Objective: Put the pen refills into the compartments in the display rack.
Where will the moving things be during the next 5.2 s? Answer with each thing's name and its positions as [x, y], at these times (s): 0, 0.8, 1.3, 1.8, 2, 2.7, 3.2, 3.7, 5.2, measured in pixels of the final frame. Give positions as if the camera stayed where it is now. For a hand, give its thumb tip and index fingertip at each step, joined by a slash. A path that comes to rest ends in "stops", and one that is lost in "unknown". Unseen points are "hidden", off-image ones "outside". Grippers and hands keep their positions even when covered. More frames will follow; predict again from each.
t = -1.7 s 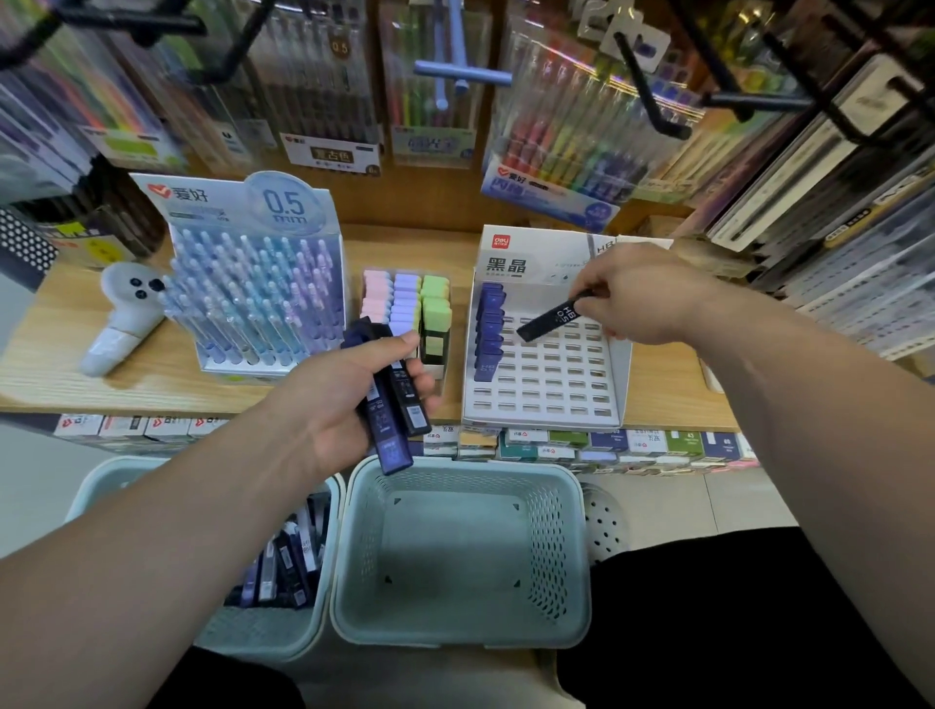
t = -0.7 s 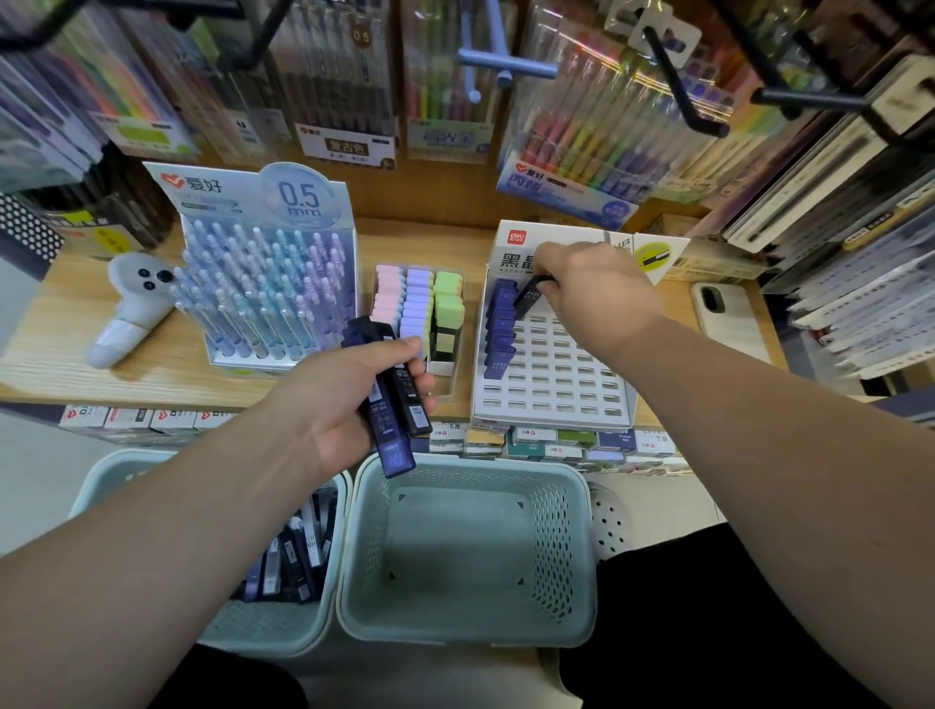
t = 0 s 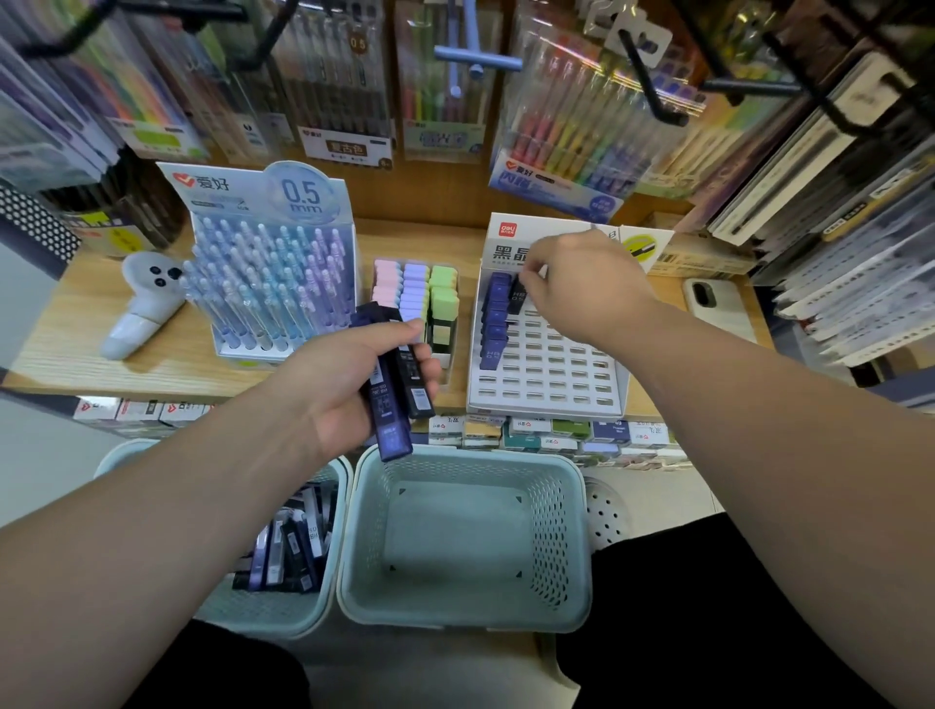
black refill case: [412, 382] [582, 477] [603, 443] [589, 290] [566, 310] [544, 312] [524, 305] [517, 304] hidden
black refill case: hidden hidden hidden [476, 431] [444, 414] [442, 362] [435, 354] [440, 355] [494, 281]
bunch of blue and black refill cases: [386, 392] [528, 482] [538, 471] [452, 437] [418, 417] [421, 372] stops
left hand: [429, 331]/[430, 340] [602, 403]/[593, 401] [608, 384]/[617, 394] [510, 360]/[500, 371] [469, 345]/[459, 354] [456, 295]/[451, 314] [446, 285]/[441, 305] [451, 277]/[447, 297] [421, 272]/[420, 290]
right hand: [528, 264]/[531, 274] [578, 493]/[571, 442] [593, 412]/[584, 427] [587, 289]/[581, 273] [562, 304]/[569, 292] [545, 312]/[546, 297] [545, 300]/[536, 293] [523, 283]/[520, 263] [539, 290]/[522, 280]

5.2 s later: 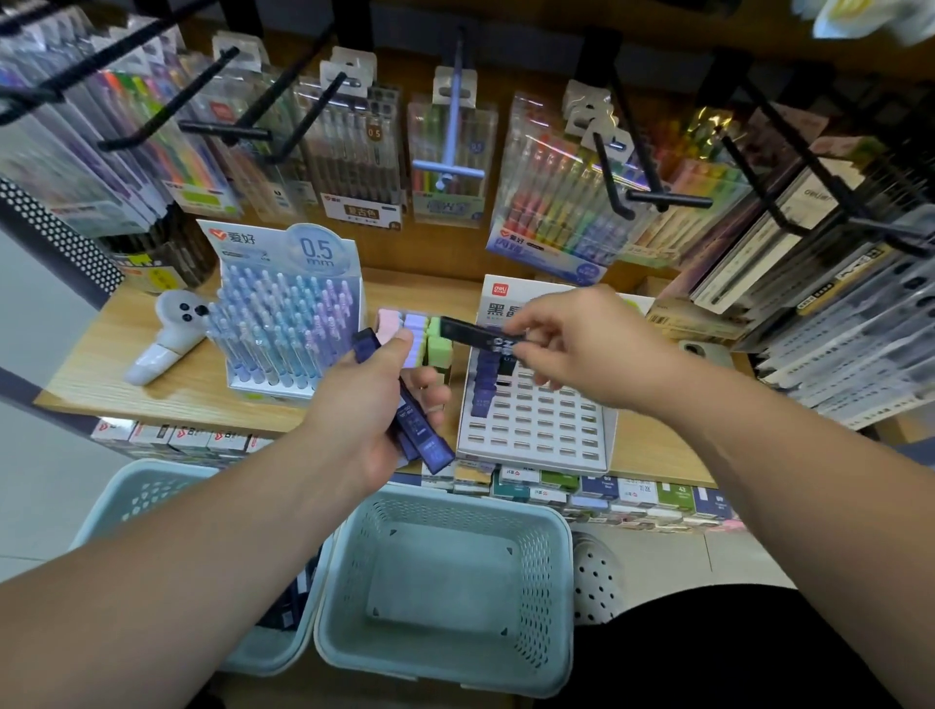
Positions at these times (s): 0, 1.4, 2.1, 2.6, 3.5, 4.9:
black refill case: [479, 336] [508, 363] hidden hidden hidden hidden
blue refill case: hidden hidden [437, 378] [526, 400] [480, 401] hidden
bunch of blue and black refill cases: [406, 412] [397, 419] [387, 433] [377, 442] [359, 434] [375, 409]
left hand: [412, 324]/[412, 340] [410, 334]/[399, 360] [420, 329]/[416, 382] [385, 405]/[399, 405] [374, 397]/[387, 399] [435, 384]/[424, 381]
right hand: [519, 346]/[505, 336] [516, 339]/[511, 346] [465, 410]/[454, 389] [506, 380]/[517, 385] [481, 392]/[480, 384] [455, 486]/[392, 369]

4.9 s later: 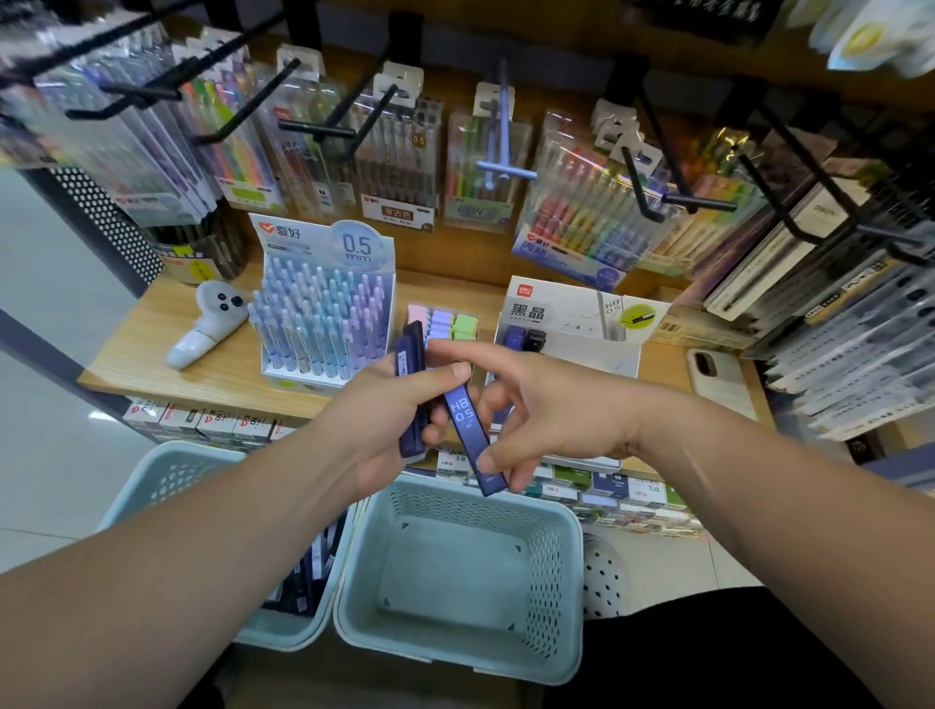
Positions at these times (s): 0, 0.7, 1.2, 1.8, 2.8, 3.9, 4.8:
blue refill case: [473, 437] [505, 416] [500, 413] [500, 420] stops
blue refill case: hidden [401, 418] [408, 421] [431, 415] [571, 380] [573, 355] hidden
black refill case: hidden hidden [400, 385] [420, 377] [453, 387] [480, 369] [551, 360]
bunch of blue and black refill cases: [412, 392] [401, 413] hidden hidden hidden hidden hidden
left hand: [468, 371]/[458, 368] [408, 395]/[434, 392] [429, 402]/[423, 405] [446, 396]/[455, 390] [457, 361]/[488, 373] [468, 361]/[473, 348] [551, 347]/[529, 340]
right hand: [486, 465]/[431, 354] [503, 390]/[497, 379] [507, 405]/[512, 398] [483, 374]/[486, 367] [558, 369]/[548, 315] [592, 343]/[578, 345] [536, 367]/[536, 307]

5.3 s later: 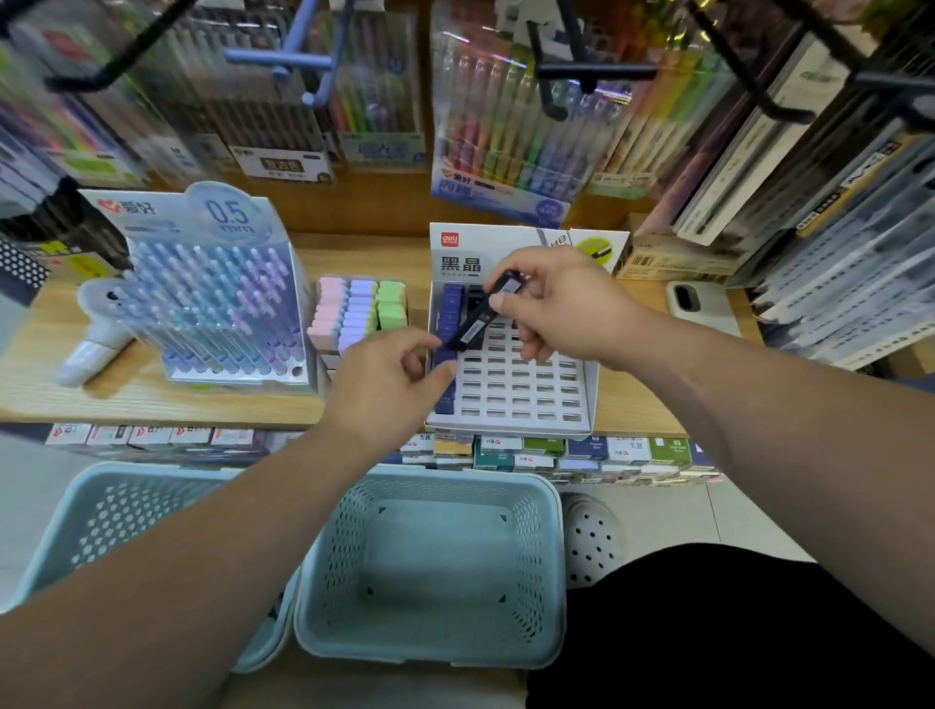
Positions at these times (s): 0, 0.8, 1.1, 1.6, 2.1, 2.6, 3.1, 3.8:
black refill case: [486, 311] [484, 334] [478, 338] [471, 335] stops
bunch of black, blue and clear refill cases: [276, 559] [276, 559] [276, 559] [276, 559] [276, 559] [276, 559] [287, 548] [299, 537]
left hand: [450, 360]/[443, 347] [439, 370]/[438, 328] [442, 368]/[436, 326] [438, 364]/[436, 322] [223, 453]/[220, 449] [215, 547]/[195, 568] [293, 531]/[272, 558] [300, 495]/[257, 556]
right hand: [497, 299]/[489, 297] [492, 317]/[486, 309] [481, 318]/[475, 314] [474, 322]/[472, 314] [326, 465]/[353, 453] [298, 527]/[324, 514] [307, 532]/[337, 528] [310, 530]/[338, 531]

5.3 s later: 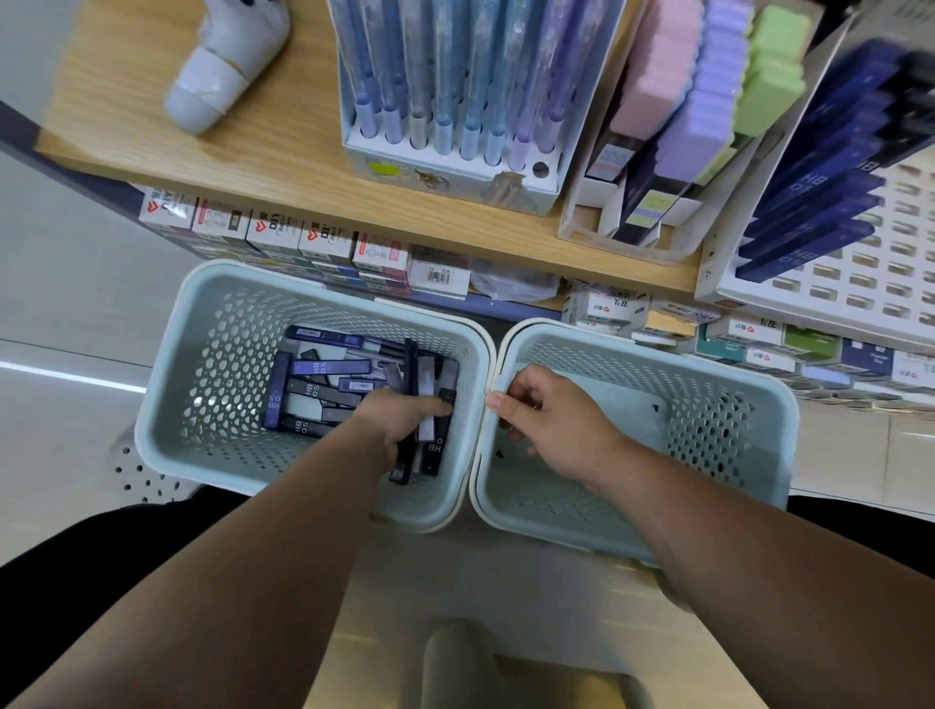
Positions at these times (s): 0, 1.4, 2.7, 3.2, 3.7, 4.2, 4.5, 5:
bunch of black, blue and clear refill cases: [421, 409] outside [44, 419] [54, 405] [97, 135] hidden outside outside
blue refill case: hidden hidden hidden [339, 361] [519, 215] hidden outside outside
clear refill case: hidden hidden [370, 409] [329, 381] [637, 233] hidden outside outside
left hand: [461, 407]/[434, 410] outside/[79, 384] [87, 399]/[109, 379] [103, 390]/[123, 366] [241, 123]/[243, 83] unknown
right hand: [486, 393]/[509, 408] [356, 396]/[390, 359] [377, 422]/[385, 406] [321, 378]/[342, 399] [534, 185]/[527, 276] unknown

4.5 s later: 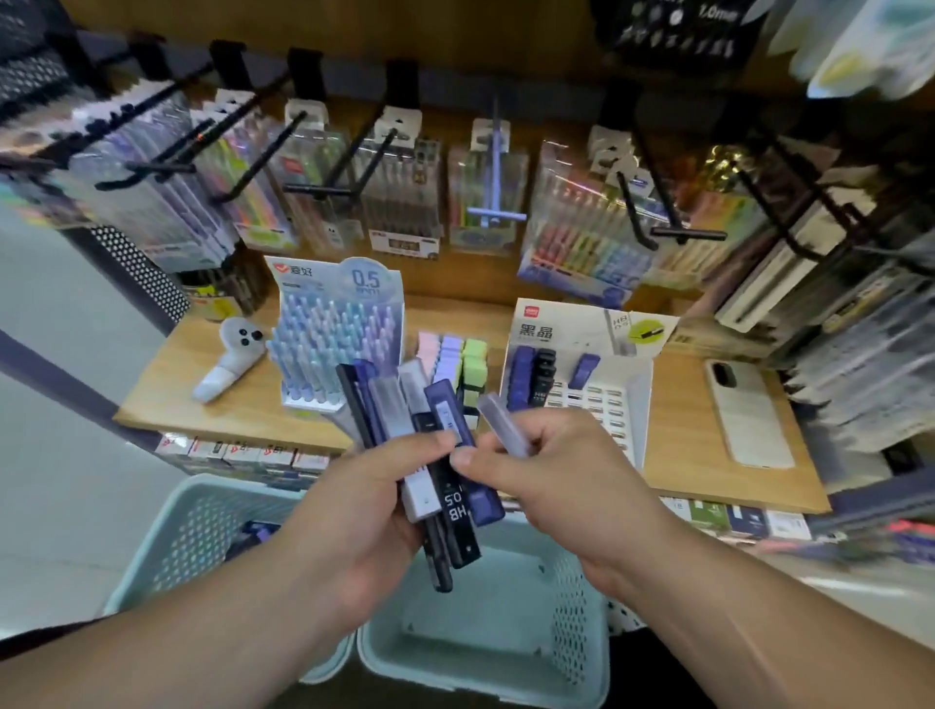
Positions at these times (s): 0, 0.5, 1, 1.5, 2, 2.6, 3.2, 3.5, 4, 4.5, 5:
bunch of black, blue and clear refill cases: [412, 460] [377, 398] [405, 403] [414, 400] [409, 398] [415, 402] [403, 405] [399, 407] [406, 410] [413, 410] [426, 411]
blue refill case: [465, 452] [428, 399] [450, 407] [457, 403] [450, 400] [455, 407] [444, 410] [442, 412] [447, 416] [454, 417] [469, 420]
clear refill case: [505, 430] [514, 378] [572, 383] [587, 363] [576, 372] [566, 369] [562, 366] [561, 366] [563, 365] [562, 363] hidden
left hand: [456, 445]/[470, 424] [432, 384]/[434, 366] [455, 387]/[449, 377] [461, 383]/[458, 375] [455, 382]/[451, 374] [461, 393]/[457, 379] [446, 397]/[445, 380] [447, 398]/[446, 380] [452, 402]/[448, 389] [461, 403]/[455, 388] [477, 406]/[471, 389]
right hand: [452, 456]/[474, 469] [518, 319]/[476, 375] [581, 381]/[595, 383] [592, 357]/[597, 348] [596, 353]/[598, 366] [584, 362]/[582, 362] [576, 346]/[574, 350] [571, 347]/[568, 347] [577, 351]/[562, 340] [546, 367]/[552, 356] [518, 348]/[528, 371]

